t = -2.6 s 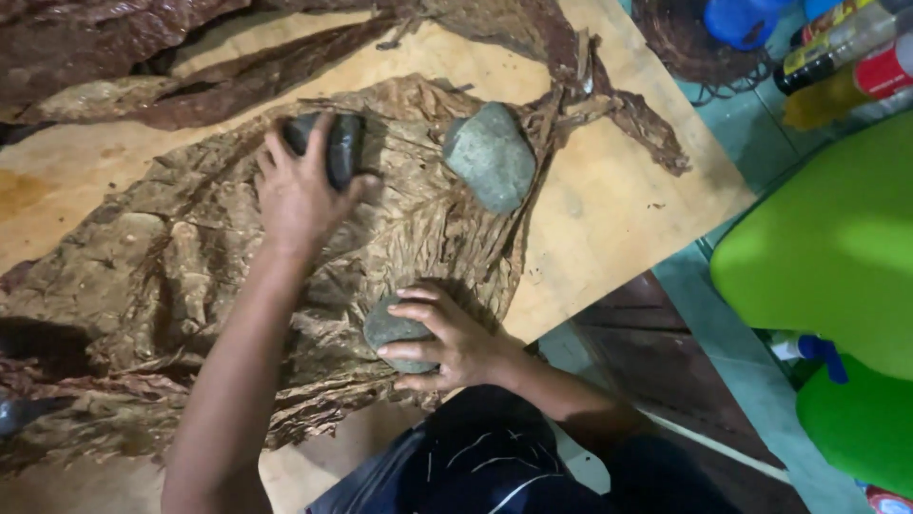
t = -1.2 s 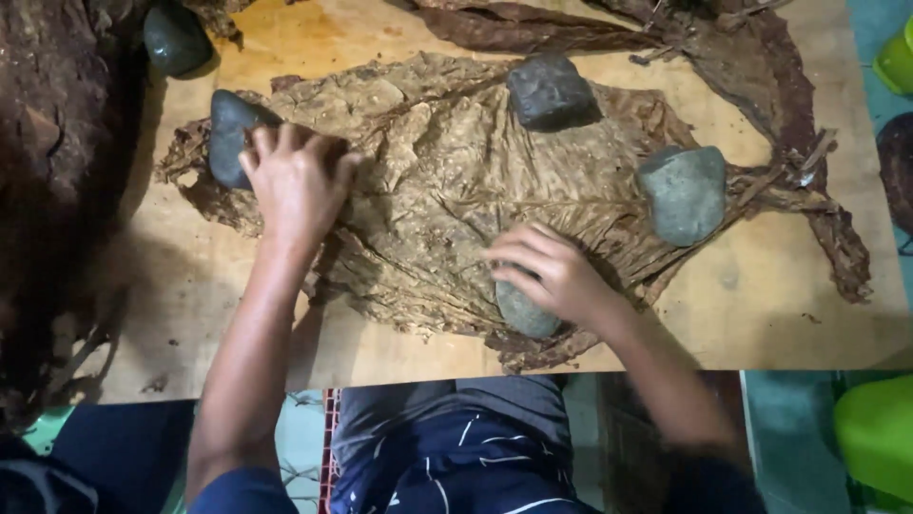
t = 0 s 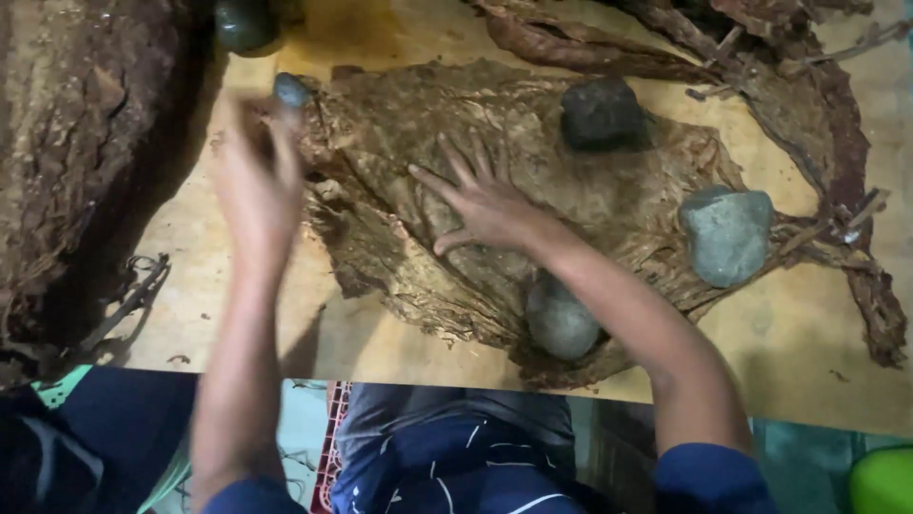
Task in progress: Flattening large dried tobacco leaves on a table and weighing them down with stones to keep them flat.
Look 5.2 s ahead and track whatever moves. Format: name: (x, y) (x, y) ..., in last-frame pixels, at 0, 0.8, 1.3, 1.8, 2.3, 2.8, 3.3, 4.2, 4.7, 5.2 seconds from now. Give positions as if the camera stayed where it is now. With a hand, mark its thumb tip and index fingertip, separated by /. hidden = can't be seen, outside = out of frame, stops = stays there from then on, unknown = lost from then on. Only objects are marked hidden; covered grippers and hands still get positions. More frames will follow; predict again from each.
dark triangular stone: (291, 91) (291, 91) (291, 91) (291, 91) (291, 91) (290, 131) (313, 39) (440, 194) (395, 182) (308, 161)
tan tobacco leaf: (492, 214) (504, 223) (502, 216) (496, 216) (487, 214) (480, 213) (467, 208) (510, 214) (505, 214) (497, 209)
left hand: (277, 119)/(278, 104) (329, 166)/(305, 124) (302, 170)/(246, 103) (277, 163)/(229, 109) (343, 181)/(317, 131) (424, 238)/(439, 228) (351, 197)/(369, 165) (273, 167)/(243, 131) (273, 169)/(242, 131) (261, 140)/(229, 121)
right hand: (433, 255)/(411, 167) (412, 263)/(381, 171) (410, 256)/(377, 170) (396, 248)/(378, 153) (354, 188)/(343, 111) (303, 203)/(248, 104) (293, 60)/outside (445, 251)/(420, 175) (394, 232)/(376, 166) (313, 219)/(289, 140)

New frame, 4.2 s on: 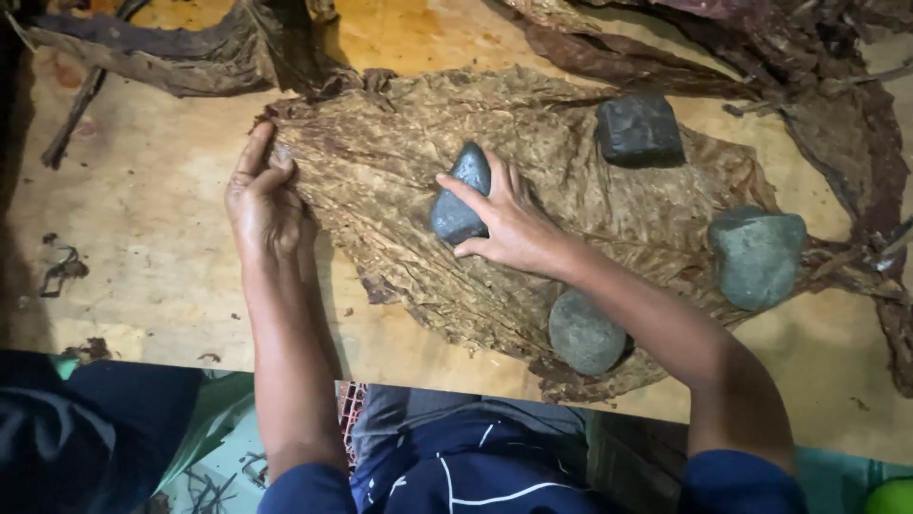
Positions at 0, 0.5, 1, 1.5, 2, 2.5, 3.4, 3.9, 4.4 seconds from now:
dark triangular stone: (461, 200) (415, 185) (329, 160) (340, 160) (338, 168) (344, 168) (337, 166) stops
tan tobacco leaf: (528, 221) (529, 221) (526, 223) (521, 219) (519, 222) (516, 223) (499, 201) (495, 190) (494, 190)
left hand: (293, 165)/(264, 126) (293, 167)/(263, 127) (285, 140)/(253, 118) (348, 183)/(264, 106) (346, 197)/(315, 138) (340, 166)/(294, 122) (293, 164)/(286, 128) (436, 292)/(441, 274) (438, 292)/(449, 279)
right hand: (462, 257)/(442, 180) (412, 236)/(398, 170) (332, 220)/(312, 140) (404, 113)/(411, 105) (402, 101)/(405, 96) (389, 94)/(390, 88) (465, 315)/(444, 298) (492, 304)/(479, 298) (487, 310)/(481, 291)

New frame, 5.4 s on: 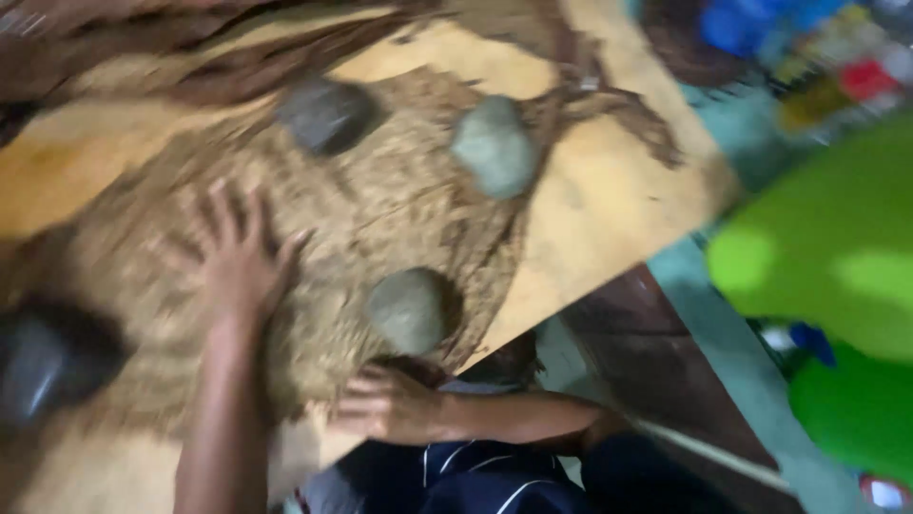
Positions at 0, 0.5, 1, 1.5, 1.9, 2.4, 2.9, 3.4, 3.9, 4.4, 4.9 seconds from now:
reddish-brown tobacco leaf: (521, 26) (521, 26) (521, 26) (521, 26) outside (380, 119) (209, 271) (240, 263) (266, 198) (267, 188) (318, 167)
left hand: (302, 234)/(255, 187) (307, 229)/(256, 183) (308, 231)/(257, 187) (303, 229)/(257, 188) (301, 230)/(254, 186) (279, 244)/(243, 203) (264, 282)/(269, 258) (280, 267)/(290, 253) (266, 282)/(266, 262) (184, 292)/(200, 283) (207, 271)/(206, 294)
right hand: (337, 421)/(333, 426) (626, 21)/(622, 3) (569, 38)/(575, 37) (577, 34)/(594, 34) (596, 45)/(609, 48) unknown

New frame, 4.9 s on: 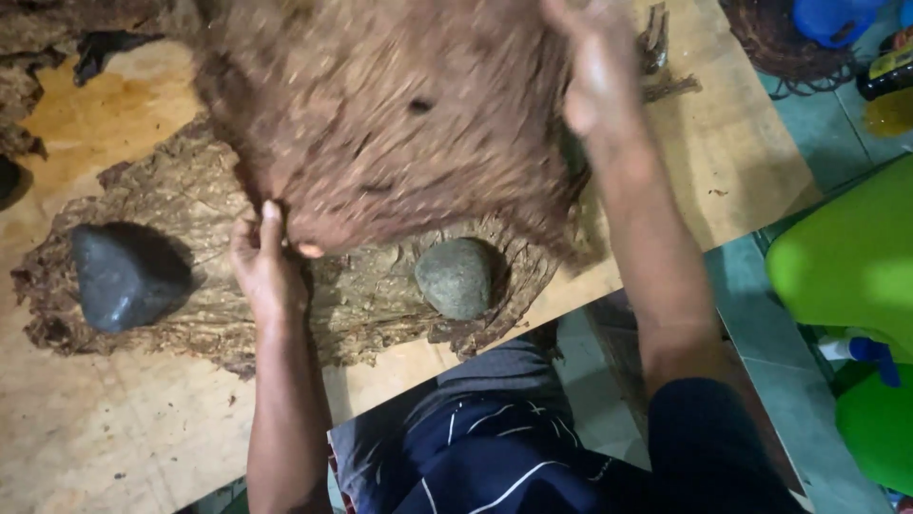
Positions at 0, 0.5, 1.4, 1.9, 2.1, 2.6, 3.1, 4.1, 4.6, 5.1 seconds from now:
pale green stone: (564, 116) (564, 116) (564, 116) (564, 116) (564, 116) (564, 116) (564, 116) (564, 116) (556, 120) (644, 50)
reddish-brown tobacco leaf: (385, 114) (366, 150) (335, 208) (337, 198) (345, 193) (380, 184) (391, 178) (367, 185) stops
left hand: (271, 206)/(268, 229) (200, 205)/(239, 168) (244, 305)/(153, 331) (461, 122)/(458, 57) (474, 108)/(471, 92) (466, 32)/(441, 33) (454, 17)/outside (542, 191)/(513, 102) (522, 182)/(494, 109) (531, 178)/(495, 105)
right hand: outside (377, 70)/(322, 100) (466, 246)/(448, 250) (451, 246)/(441, 237) (459, 244)/(441, 245) (497, 291)/(495, 280) (498, 290)/(499, 282) (539, 291)/(539, 281) (551, 173)/(571, 114) (606, 84)/(692, 2)

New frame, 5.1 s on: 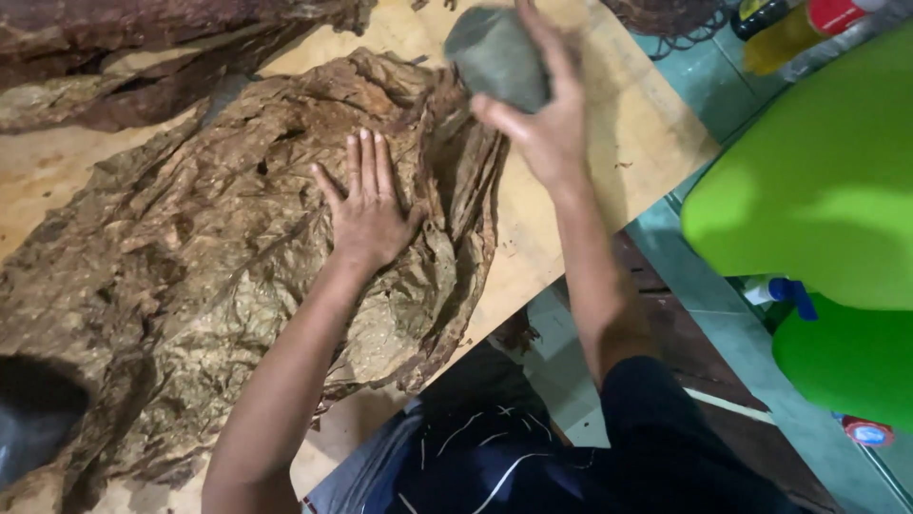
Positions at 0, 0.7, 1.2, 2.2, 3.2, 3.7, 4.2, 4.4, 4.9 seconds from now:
round grey stone: (388, 346) (388, 346) (388, 346) (388, 346) (388, 346) (385, 336) (383, 327) (381, 324) (464, 301)
pale green stone: (498, 60) (409, 172) (400, 113) (413, 137) (439, 144) stops
reddish-brown tobacco leaf: (254, 257) (254, 257) (254, 257) (268, 242) (236, 286) (241, 286) (233, 291) (229, 294) (250, 282)
left hand: (434, 202)/(377, 136) (429, 212)/(393, 147) (437, 205)/(388, 139) (508, 260)/(507, 256) (362, 393)/(366, 380) (418, 361)/(405, 329) (352, 263)/(347, 268) (339, 267)/(339, 272) (392, 338)/(388, 336)
right hand: (468, 104)/(524, 7) (408, 203)/(397, 139) (384, 134)/(386, 88) (405, 187)/(408, 113) (422, 308)/(416, 312) (449, 326)/(445, 326) (400, 380)/(403, 314) (385, 377)/(371, 310) (463, 348)/(489, 260)

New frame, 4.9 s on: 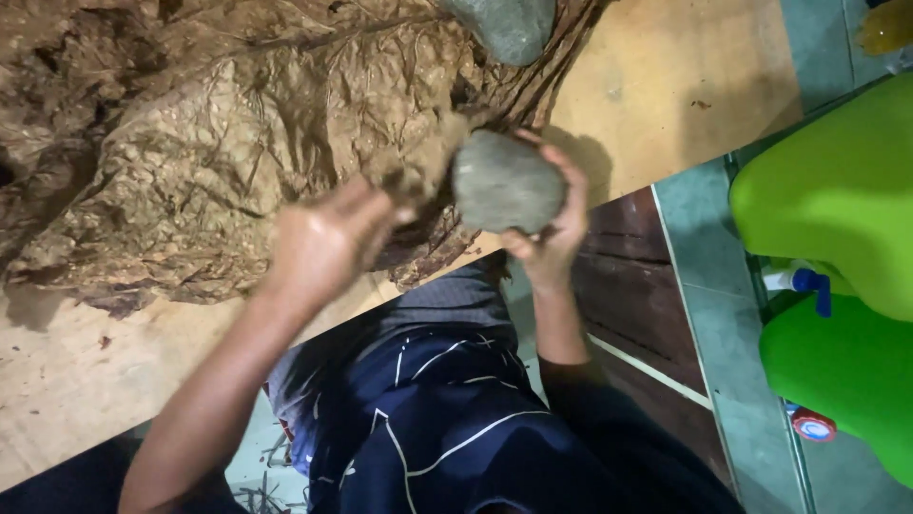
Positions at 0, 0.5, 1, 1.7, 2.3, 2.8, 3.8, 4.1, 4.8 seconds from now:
round grey stone: (506, 184) (495, 198) (405, 174) stops
reddish-brown tobacco leaf: (242, 86) (244, 88) (240, 83) (237, 60) (238, 40) (237, 51) (228, 89) (228, 89) (219, 60)
left hand: (405, 207)/(401, 204) (408, 260)/(428, 231) (390, 272)/(406, 266) outside outside (411, 11)/outside (379, 10)/outside outside outside
right hand: (486, 239)/(545, 145) (472, 265)/(549, 175) (389, 232)/(402, 152) (384, 229)/(411, 151) outside outside outside outside (337, 84)/outside

